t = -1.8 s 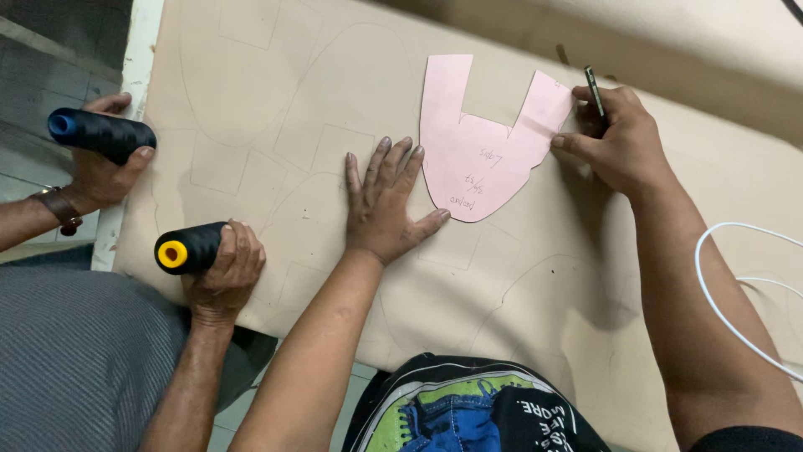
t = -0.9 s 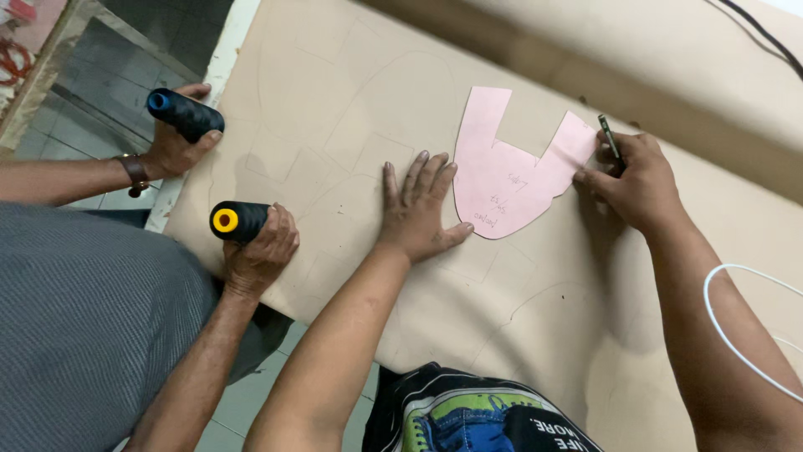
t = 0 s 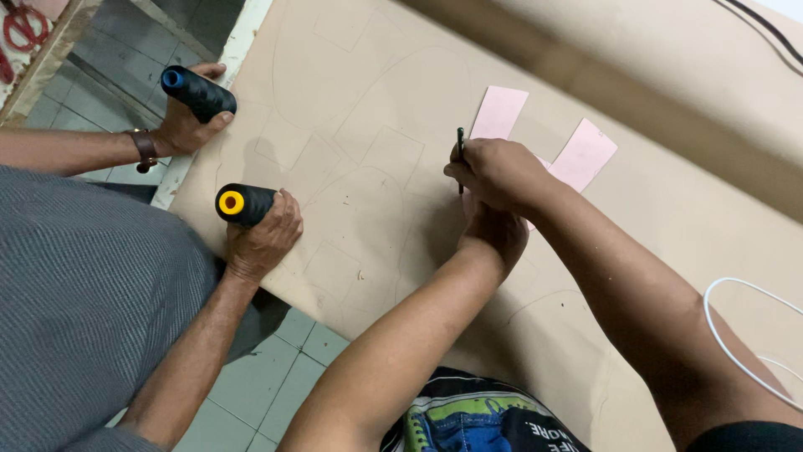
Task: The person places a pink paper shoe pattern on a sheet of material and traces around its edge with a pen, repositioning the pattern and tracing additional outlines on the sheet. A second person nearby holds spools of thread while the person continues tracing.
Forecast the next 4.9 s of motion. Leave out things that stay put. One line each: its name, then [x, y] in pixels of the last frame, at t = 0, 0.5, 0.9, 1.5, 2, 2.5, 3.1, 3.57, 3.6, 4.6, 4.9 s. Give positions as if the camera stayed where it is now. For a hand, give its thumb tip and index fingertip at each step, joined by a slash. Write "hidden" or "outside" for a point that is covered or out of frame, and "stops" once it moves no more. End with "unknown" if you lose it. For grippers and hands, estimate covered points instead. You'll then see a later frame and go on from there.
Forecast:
black pen: [460, 157] [498, 64] [509, 58] [568, 70] [565, 134] [607, 98] [636, 112] [652, 159] [645, 167] [493, 234] [479, 168]
left hand: [505, 228]/[506, 202] [501, 151]/[487, 129] [499, 159]/[494, 130] [481, 189]/[493, 138] [484, 195]/[509, 147] [495, 190]/[544, 160] [489, 187]/[545, 158] [488, 185]/[543, 160] [489, 185]/[543, 161] [477, 178]/[488, 149] [474, 150]/[487, 147]
right hand: [448, 171]/[468, 170] [474, 72]/[487, 71] [488, 60]/[500, 59] [546, 72]/[554, 76] [549, 137]/[554, 142] [588, 106]/[601, 113] [617, 113]/[625, 116] [631, 156]/[638, 155] [623, 164]/[631, 164] [478, 239]/[484, 231] [465, 175]/[470, 170]

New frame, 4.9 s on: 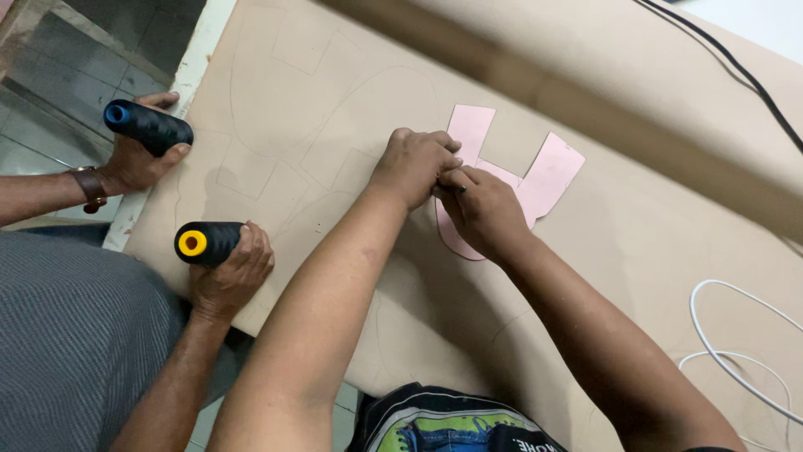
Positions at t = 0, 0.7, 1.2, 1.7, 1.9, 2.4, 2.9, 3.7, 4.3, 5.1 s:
pink paper shoe pattern: [504, 188] [528, 205] [615, 242] stops
black pen: [452, 188] [667, 185] [680, 316] [688, 307] [674, 299] [674, 294] [673, 295] [676, 293] [674, 293] [685, 305]
left hand: [446, 168]/[458, 164] [442, 222]/[420, 188] [443, 222]/[425, 188] [513, 273]/[521, 244] [512, 272]/[517, 247] [514, 269]/[521, 251] [514, 270]/[522, 253] [514, 270]/[523, 256] [514, 271]/[522, 257] [499, 259]/[512, 241]
right hand: [439, 196]/[443, 191] [628, 197]/[641, 196] [642, 317]/[671, 306] [643, 305]/[647, 306] [637, 303]/[645, 308] [636, 301]/[648, 309] [640, 303]/[649, 313] [646, 300]/[649, 313] [645, 299]/[649, 312] [665, 308]/[677, 320]

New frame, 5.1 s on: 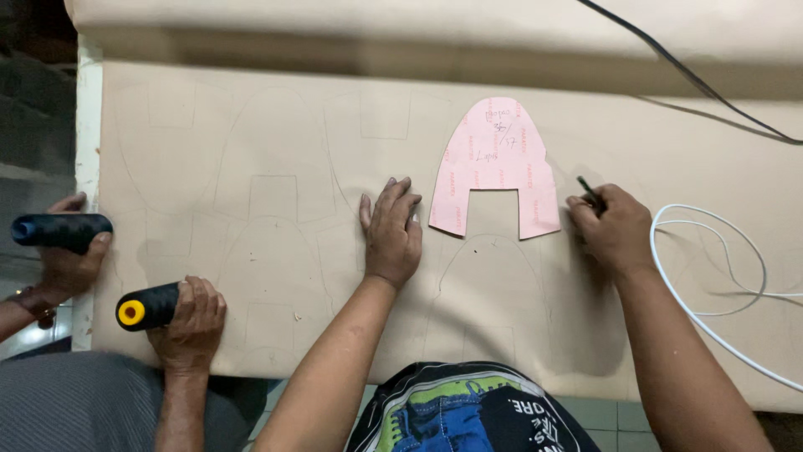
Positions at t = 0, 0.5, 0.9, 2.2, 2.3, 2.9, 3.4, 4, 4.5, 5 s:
black pen: [591, 195] [617, 210] [608, 202] [615, 207] [599, 208] [572, 217] [572, 216] [571, 214] [570, 216] [560, 215]
left hand: [415, 222]/[420, 202] [413, 221]/[413, 196] [406, 285]/[391, 254] [415, 269]/[402, 248] [421, 250]/[408, 228] [434, 236]/[424, 213] [428, 234]/[424, 213] [422, 232]/[425, 214] [430, 232]/[424, 215] [516, 226]/[480, 183]
right hand: [576, 205]/[592, 211] [610, 216]/[624, 216] [601, 209]/[615, 209] [605, 214]/[618, 211] [592, 216]/[603, 208] [558, 236]/[556, 201] stops

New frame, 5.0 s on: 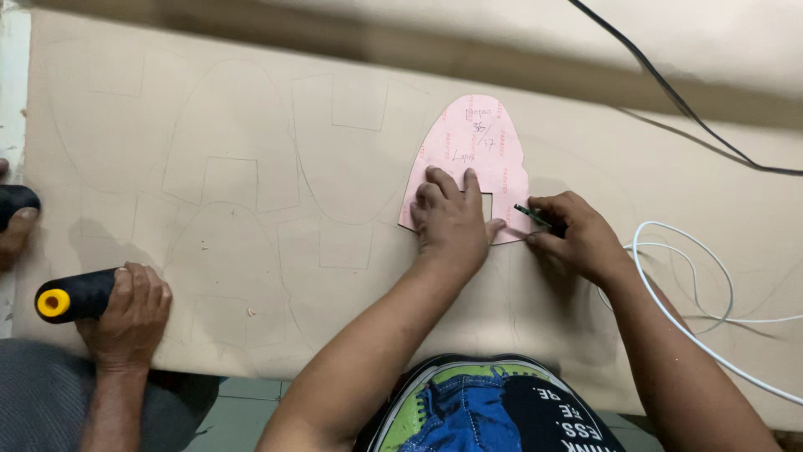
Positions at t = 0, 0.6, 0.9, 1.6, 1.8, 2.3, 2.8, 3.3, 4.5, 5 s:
black pen: [538, 218] [403, 188] [399, 195] [488, 73] [523, 84] [568, 182] [575, 247] [538, 258] [478, 205] [474, 240]
left hand: [493, 226]/[460, 179] [513, 236]/[471, 178] [514, 234]/[470, 177] [502, 226]/[478, 156] [508, 226]/[488, 158] [507, 225]/[487, 153] [510, 227]/[481, 153] [510, 226]/[480, 157] [424, 187]/[442, 168] [425, 184]/[443, 169]
right hand: [531, 238]/[533, 203] [394, 199]/[400, 199] [389, 204]/[401, 203] [474, 79]/[481, 79] [508, 88]/[514, 87] [551, 180]/[554, 178] [560, 244]/[562, 238] [526, 256]/[528, 249] [461, 210]/[463, 202] [460, 245]/[459, 237]

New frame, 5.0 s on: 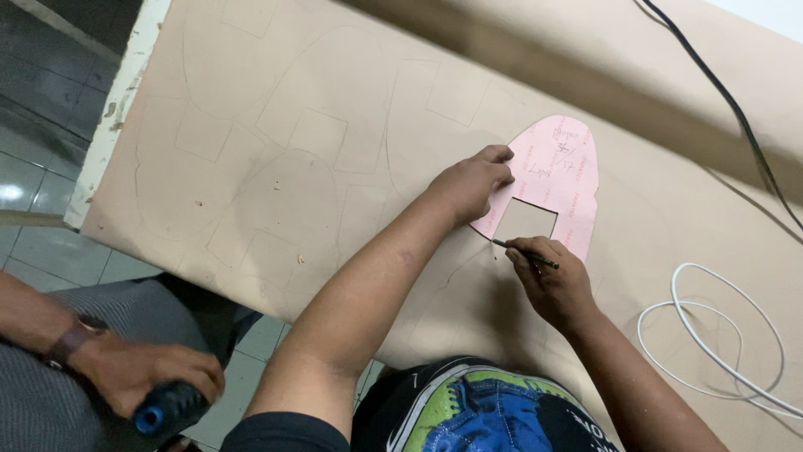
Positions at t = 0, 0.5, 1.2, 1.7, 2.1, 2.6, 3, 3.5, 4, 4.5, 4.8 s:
pink paper shoe pattern: [543, 182] [544, 183] [539, 189] [521, 203] [459, 190] [482, 169] [518, 197] [551, 291] [677, 349] outside outside
black pen: [526, 254] [495, 234] [607, 233] [596, 252] [613, 304] [667, 345] [658, 338] [679, 352] [723, 403] outside outside
left hand: [488, 190]/[510, 180] [478, 200]/[509, 178] [504, 220]/[481, 179] [483, 222]/[454, 189] [437, 202]/[425, 175] [482, 211]/[480, 189] [510, 221]/[512, 206] [544, 250]/[550, 244] [616, 288]/[640, 263] [603, 286]/[624, 264] [603, 289]/[624, 265]
right hand: [510, 255]/[512, 246] [481, 237]/[479, 225] [583, 240]/[596, 226] [574, 259]/[575, 240] [602, 319]/[620, 301] [655, 356]/[675, 354] [648, 348]/[669, 347] [675, 355]/[646, 341] [700, 382]/[696, 377] outside outside

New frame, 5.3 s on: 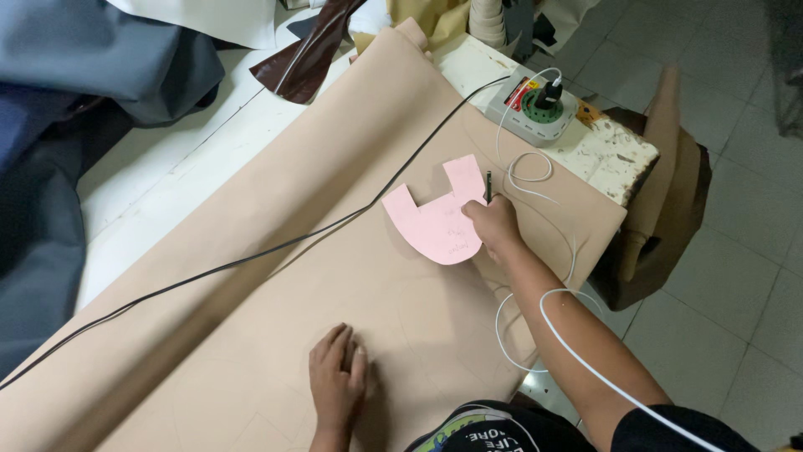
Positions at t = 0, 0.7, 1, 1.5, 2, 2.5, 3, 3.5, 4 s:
pink paper shoe pattern: [442, 218] [409, 141] [411, 234] [415, 291] [421, 281] [374, 328] [326, 299] [313, 312] [312, 313]
black pen: [488, 190] [460, 120] [465, 218] [456, 276] [461, 265] [408, 292] [363, 262] [345, 269] [347, 274]
left hand: [357, 346]/[345, 327] [218, 198]/[229, 191] [223, 222]/[224, 209] unknown
right hand: [465, 207]/[466, 203] [435, 134]/[441, 129] [441, 229]/[445, 224] [445, 290]/[461, 275] [450, 280]/[466, 263] [403, 308]/[403, 301] [354, 288]/[362, 276] [341, 298]/[354, 283] [342, 299]/[355, 285]

